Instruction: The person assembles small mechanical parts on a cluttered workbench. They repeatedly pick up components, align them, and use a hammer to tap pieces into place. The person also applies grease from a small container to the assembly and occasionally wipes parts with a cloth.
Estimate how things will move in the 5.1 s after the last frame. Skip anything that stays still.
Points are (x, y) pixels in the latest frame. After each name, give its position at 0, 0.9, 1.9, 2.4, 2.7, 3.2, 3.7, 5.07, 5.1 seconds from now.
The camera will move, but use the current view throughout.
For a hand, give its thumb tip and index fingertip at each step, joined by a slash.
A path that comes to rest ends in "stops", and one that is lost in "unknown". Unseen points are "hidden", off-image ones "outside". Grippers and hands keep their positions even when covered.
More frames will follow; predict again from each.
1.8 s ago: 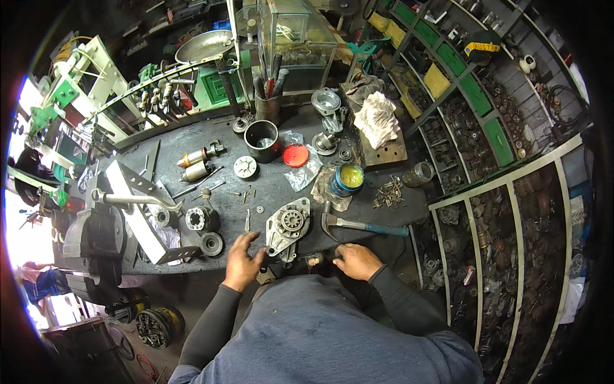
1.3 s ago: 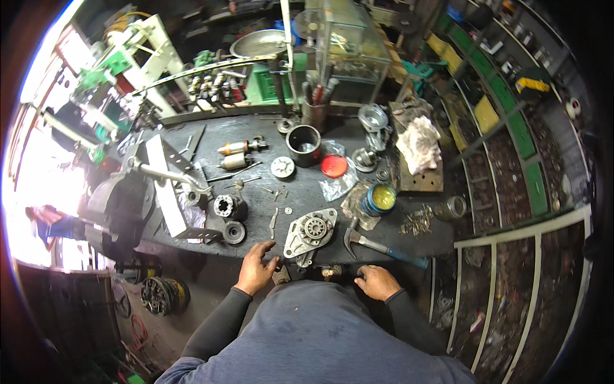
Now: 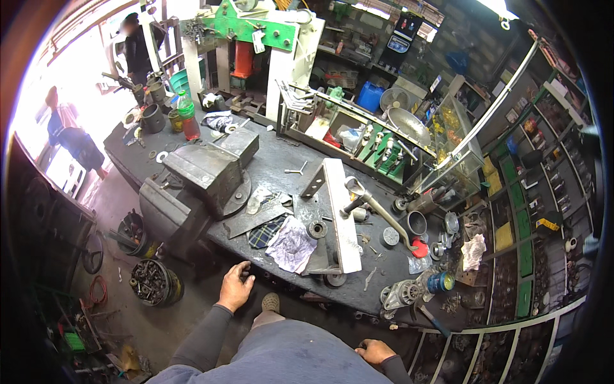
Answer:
metal T-handle socket wrench: (298, 171) (297, 173) (223, 255) (329, 327) (384, 333) (452, 313) (444, 316) (426, 279) (425, 280)
left hand: (253, 278)/(249, 263) (291, 176)/(291, 173) (224, 257)/(219, 244) (320, 320)/(325, 300) (381, 330)/(395, 304) (411, 307)/(419, 287) (406, 298)/(411, 274) (416, 292)/(415, 285) (416, 292)/(415, 285)

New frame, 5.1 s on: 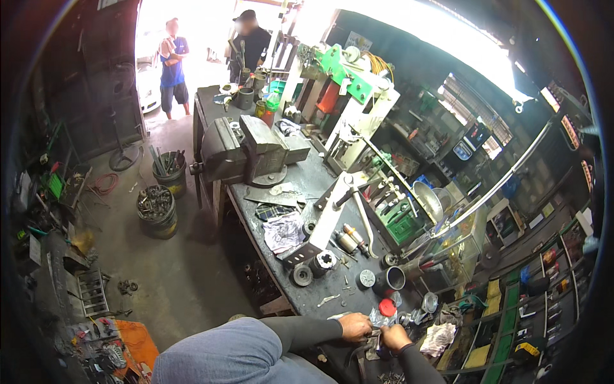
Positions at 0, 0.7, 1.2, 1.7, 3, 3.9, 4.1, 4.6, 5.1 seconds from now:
right hand: (380, 328)/(384, 336) (391, 331)/(396, 324) (387, 332)/(387, 321) (376, 334)/(381, 326) (380, 337)/(381, 334) (385, 361)/(374, 338) (380, 339)/(386, 328) (393, 338)/(396, 319) (396, 339)/(400, 324)

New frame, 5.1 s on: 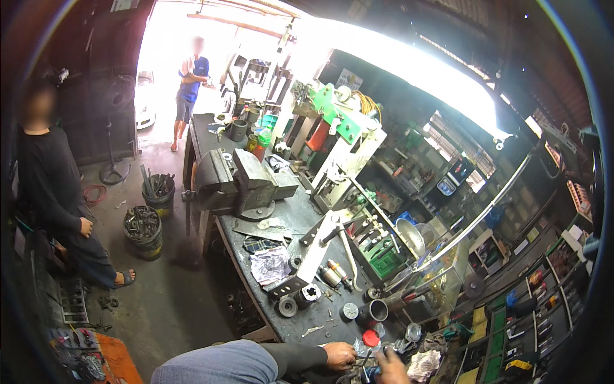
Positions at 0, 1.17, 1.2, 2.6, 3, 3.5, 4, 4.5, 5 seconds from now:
metal T-handle socket wrench: (367, 357) (363, 357) (364, 359) (364, 365) (368, 370) (374, 354) (364, 355) (360, 362) (361, 366)
right hand: (381, 369)/(385, 355) (364, 368)/(365, 359) (363, 368)/(367, 364) (361, 363)/(367, 368) (361, 365)/(368, 368) (371, 359)/(377, 362) (361, 360)/(371, 357) (360, 368)/(363, 367) (364, 363)/(370, 363)

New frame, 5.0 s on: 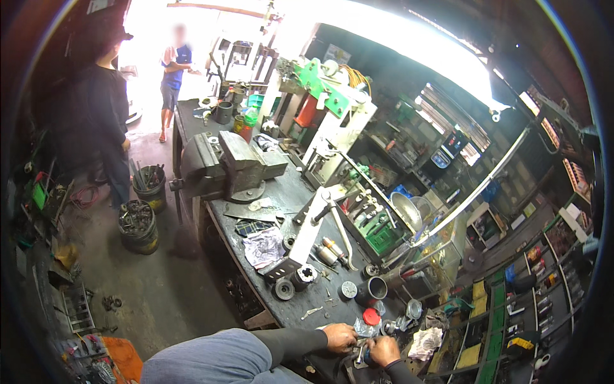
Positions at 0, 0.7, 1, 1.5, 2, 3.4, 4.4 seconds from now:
metal T-handle socket wrench: (364, 346) (358, 352) (362, 344) (360, 350) (366, 339) (360, 334) (372, 333)
left hand: (350, 350)/(353, 345) (349, 350)/(353, 345) (348, 350)/(352, 344) (350, 351)/(355, 345) (349, 351)/(352, 345) (345, 347)/(351, 340) (335, 352)/(345, 321)
right hand: (366, 343)/(372, 342) (361, 343)/(365, 346) (360, 350)/(364, 346) (362, 343)/(370, 346) (366, 340)/(372, 337) (372, 347)/(359, 337) (369, 336)/(366, 331)

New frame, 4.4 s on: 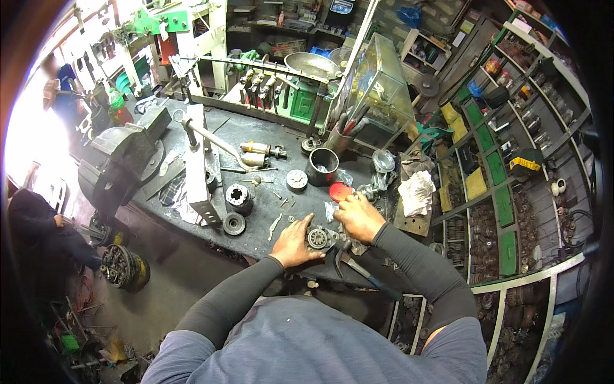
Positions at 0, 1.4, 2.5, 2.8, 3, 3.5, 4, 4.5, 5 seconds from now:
metal T-handle socket wrench: (345, 217) (319, 213) (328, 213) (330, 210) (326, 207) (330, 217) (329, 220) (334, 223) (334, 216)
left hand: (322, 255)/(312, 217) (321, 227)/(320, 218) (323, 225)/(321, 216) (323, 221)/(320, 214) (325, 223)/(323, 216) (327, 224)/(325, 217) (329, 226)/(328, 220) stops
right hand: (343, 222)/(338, 217) (317, 225)/(317, 217) (324, 222)/(323, 216) (321, 219)/(324, 212) (325, 218)/(326, 213) (330, 224)/(330, 212) (326, 220)/(332, 211) (330, 220)/(339, 217) (333, 217)/(342, 215)

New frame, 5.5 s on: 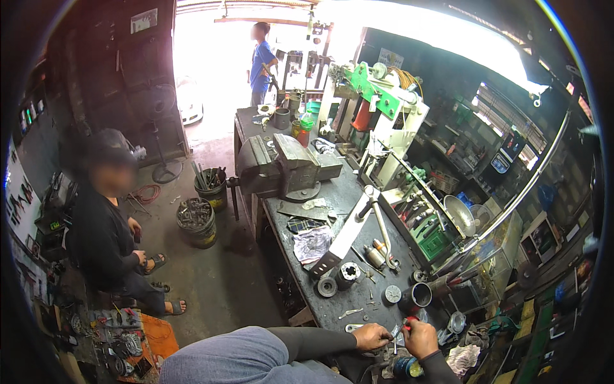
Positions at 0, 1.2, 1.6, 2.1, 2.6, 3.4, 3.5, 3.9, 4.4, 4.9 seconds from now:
left hand: (386, 342)/(390, 338) (387, 345)/(390, 342) (386, 342)/(389, 338) (386, 343)/(388, 339) (384, 344)/(389, 340) (387, 342)/(385, 337) (378, 350)/(387, 336) (358, 357)/(385, 337) stops
right hand: (399, 334)/(404, 333) (396, 340)/(403, 338) (401, 329)/(405, 328) (396, 335)/(398, 325) (390, 337)/(400, 343) (388, 334)/(395, 336) (390, 336)/(396, 339) (389, 337)/(393, 344) (392, 345)/(394, 343) (386, 340)/(393, 343)

